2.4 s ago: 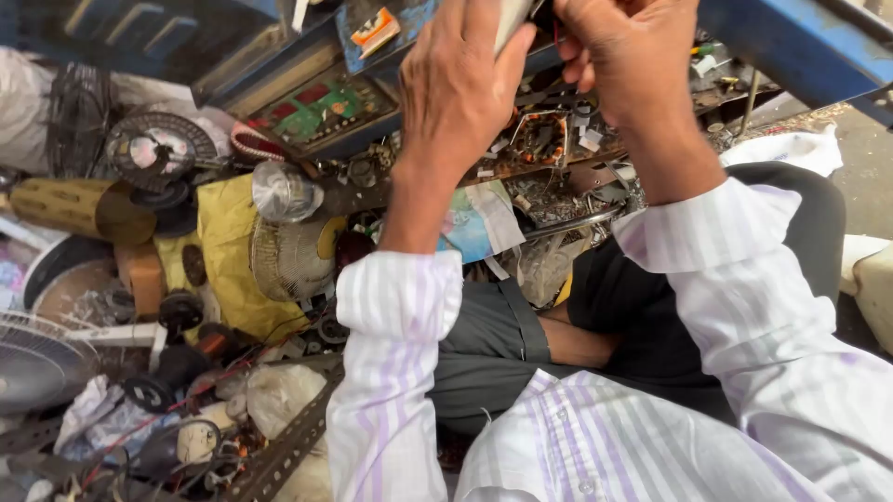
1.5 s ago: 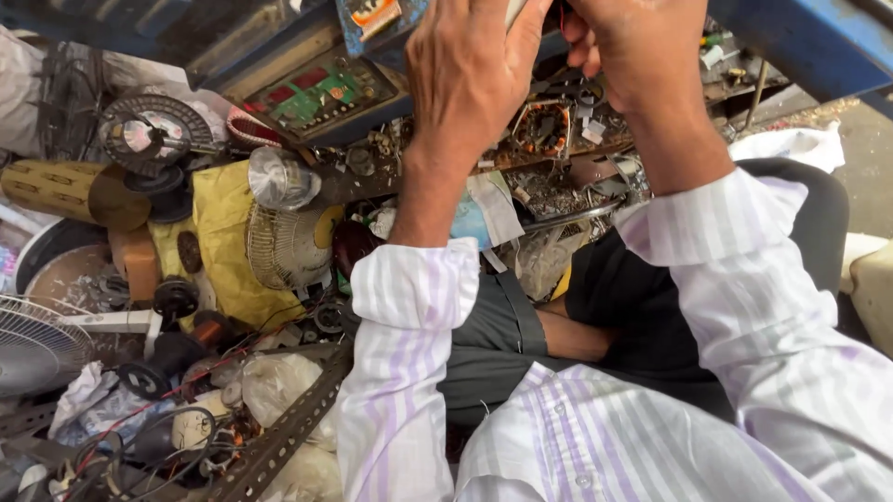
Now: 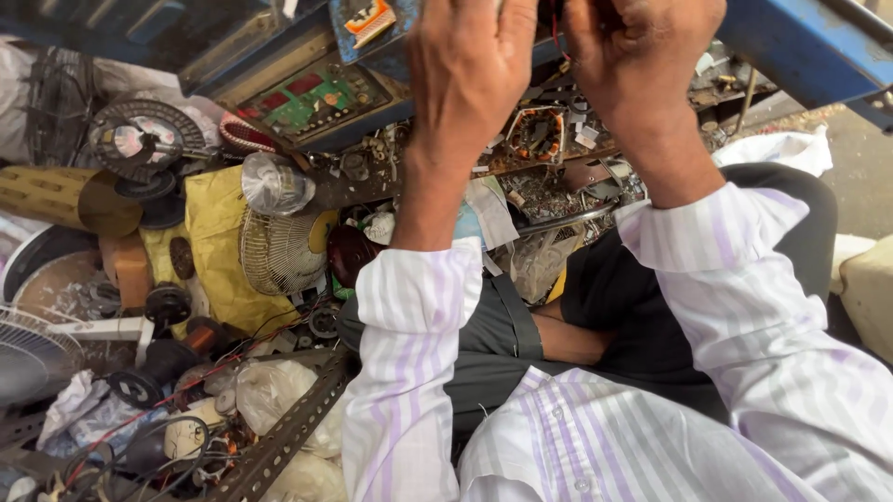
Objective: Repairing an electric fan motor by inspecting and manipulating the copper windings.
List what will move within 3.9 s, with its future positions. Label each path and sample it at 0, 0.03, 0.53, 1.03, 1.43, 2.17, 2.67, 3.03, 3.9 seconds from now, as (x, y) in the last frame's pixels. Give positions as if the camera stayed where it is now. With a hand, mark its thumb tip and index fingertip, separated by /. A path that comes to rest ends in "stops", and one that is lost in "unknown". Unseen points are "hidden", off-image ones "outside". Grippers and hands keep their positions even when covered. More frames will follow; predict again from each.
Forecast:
grey metal cylinder sleeve: (498, 6) (499, 5) (509, 10) (514, 15) (517, 20) (516, 19) (514, 22) (486, 22) (534, 38)
left hand: outside outside outside (549, 5)/outside (547, 1)/outside (542, 9)/outside (545, 5)/outside (513, 2)/(505, 1) (566, 41)/(530, 10)
right hand: outside/(589, 18) outside/(590, 21) outside/(599, 18) outside/(608, 22) outside outside/(606, 7) outside/(588, 7) outside/(594, 17) (579, 30)/(577, 45)

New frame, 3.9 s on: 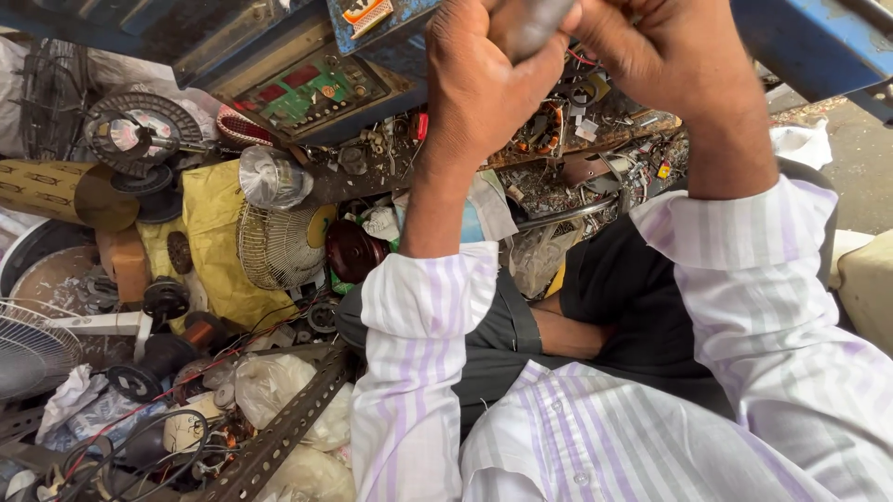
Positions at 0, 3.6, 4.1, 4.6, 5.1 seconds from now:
grey metal cylinder sleeve: (530, 24) (342, 116) (330, 214) (275, 207) (275, 207)
small yellow printed cardboard piece: hidden hidden hidden (425, 121) (436, 173)
left hand: (563, 27)/outside (403, 113)/(381, 69) (361, 202)/(341, 187) (380, 172)/(335, 148) (418, 182)/(414, 176)

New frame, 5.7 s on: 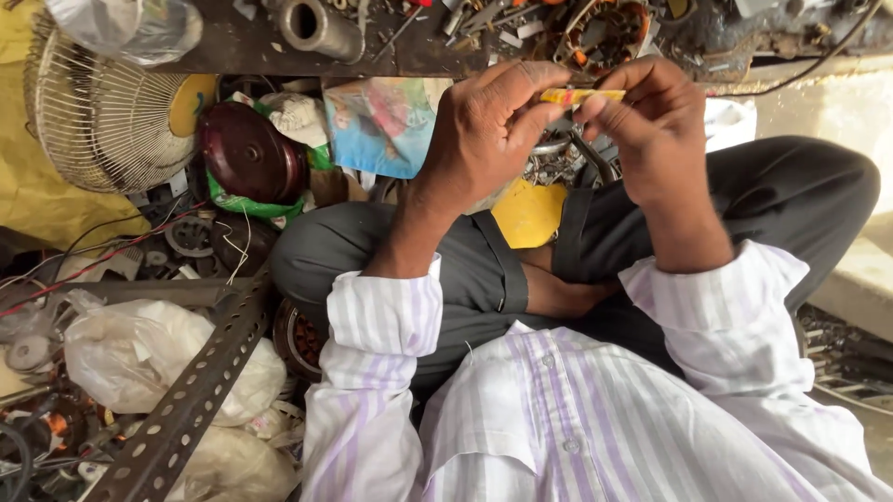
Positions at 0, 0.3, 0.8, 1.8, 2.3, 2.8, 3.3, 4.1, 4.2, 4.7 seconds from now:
left hand: (560, 105)/(557, 82) (570, 100)/(564, 81) (563, 97)/(559, 90) (565, 108)/(563, 67) (567, 102)/(570, 65) (573, 107)/(572, 76) (570, 111)/(570, 84) (577, 105)/(583, 73) (578, 105)/(584, 74) (581, 94)/(586, 78)
right hand: (591, 100)/(606, 95) (592, 103)/(608, 93) (581, 89)/(601, 91) (595, 92)/(581, 64) (591, 103)/(587, 56) (588, 107)/(601, 73) (587, 109)/(595, 88) (594, 104)/(604, 83) stops

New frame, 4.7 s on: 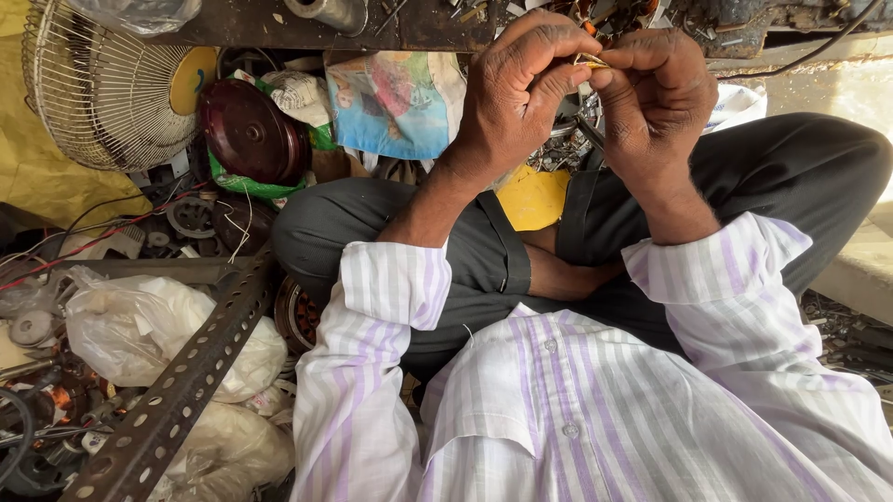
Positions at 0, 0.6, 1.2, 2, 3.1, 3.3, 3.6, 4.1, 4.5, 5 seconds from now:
small yellow printed cardboard piece: (590, 61) (602, 45) (596, 54) (592, 48) (586, 43) (590, 44) (596, 43) (591, 50) (589, 50) (596, 49)
left hand: (586, 66)/(592, 49) (591, 60)/(598, 26) (590, 63)/(590, 41) (588, 66)/(587, 28) (580, 46)/(588, 25) (583, 55)/(588, 22) (589, 64)/(593, 27) (587, 64)/(583, 38) (583, 57)/(582, 37) (581, 59)/(591, 24)
right hand: (595, 73)/(610, 61) (616, 50)/(623, 47) (604, 59)/(610, 46) (609, 59)/(617, 42) (595, 59)/(595, 40) (603, 55)/(602, 37) (622, 45)/(623, 28) (608, 59)/(610, 32) (604, 54)/(603, 37) (606, 59)/(611, 38)

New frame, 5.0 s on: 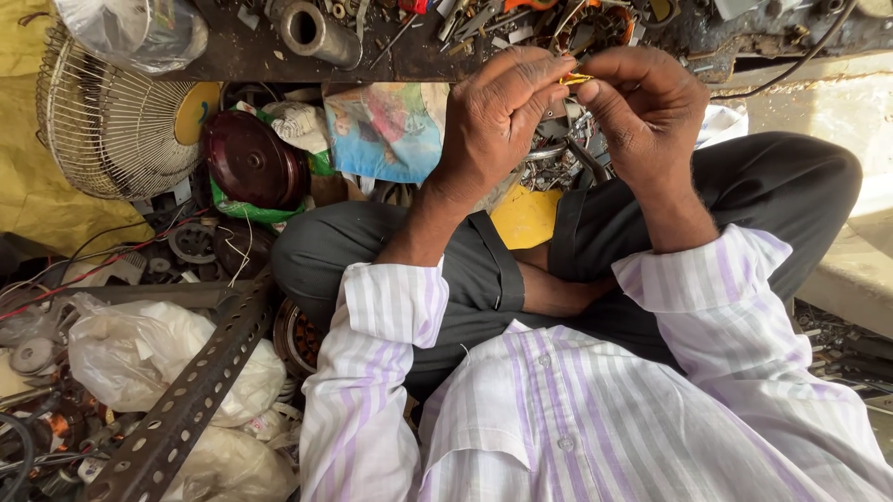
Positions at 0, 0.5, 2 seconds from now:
left hand: (562, 88)/(569, 57) (564, 90)/(565, 58) (591, 99)/(586, 84)

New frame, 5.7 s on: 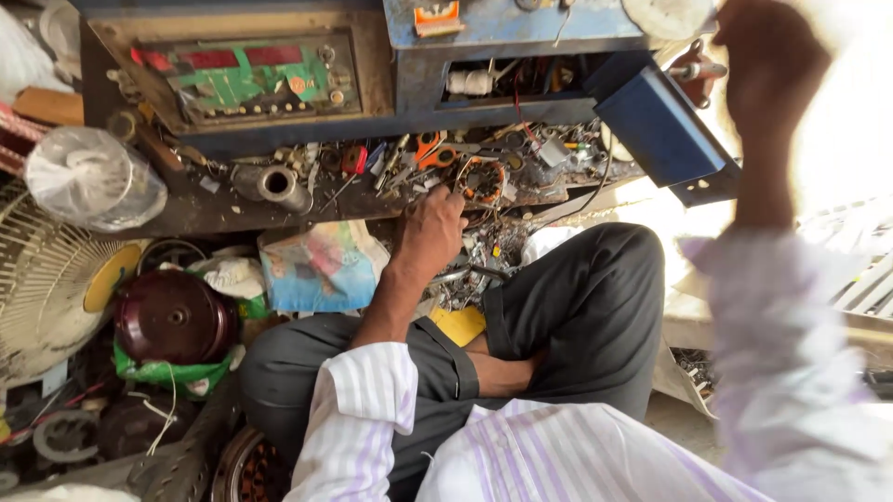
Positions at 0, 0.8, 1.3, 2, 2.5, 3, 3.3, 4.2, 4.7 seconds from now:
left hand: (464, 221)/(456, 213) (445, 191)/(436, 177) (434, 187)/(424, 164) (444, 203)/(434, 204) (444, 189)/(434, 179) (464, 177)/(457, 166) (495, 215)/(487, 183) (490, 216)/(489, 189) (488, 216)/(479, 190)

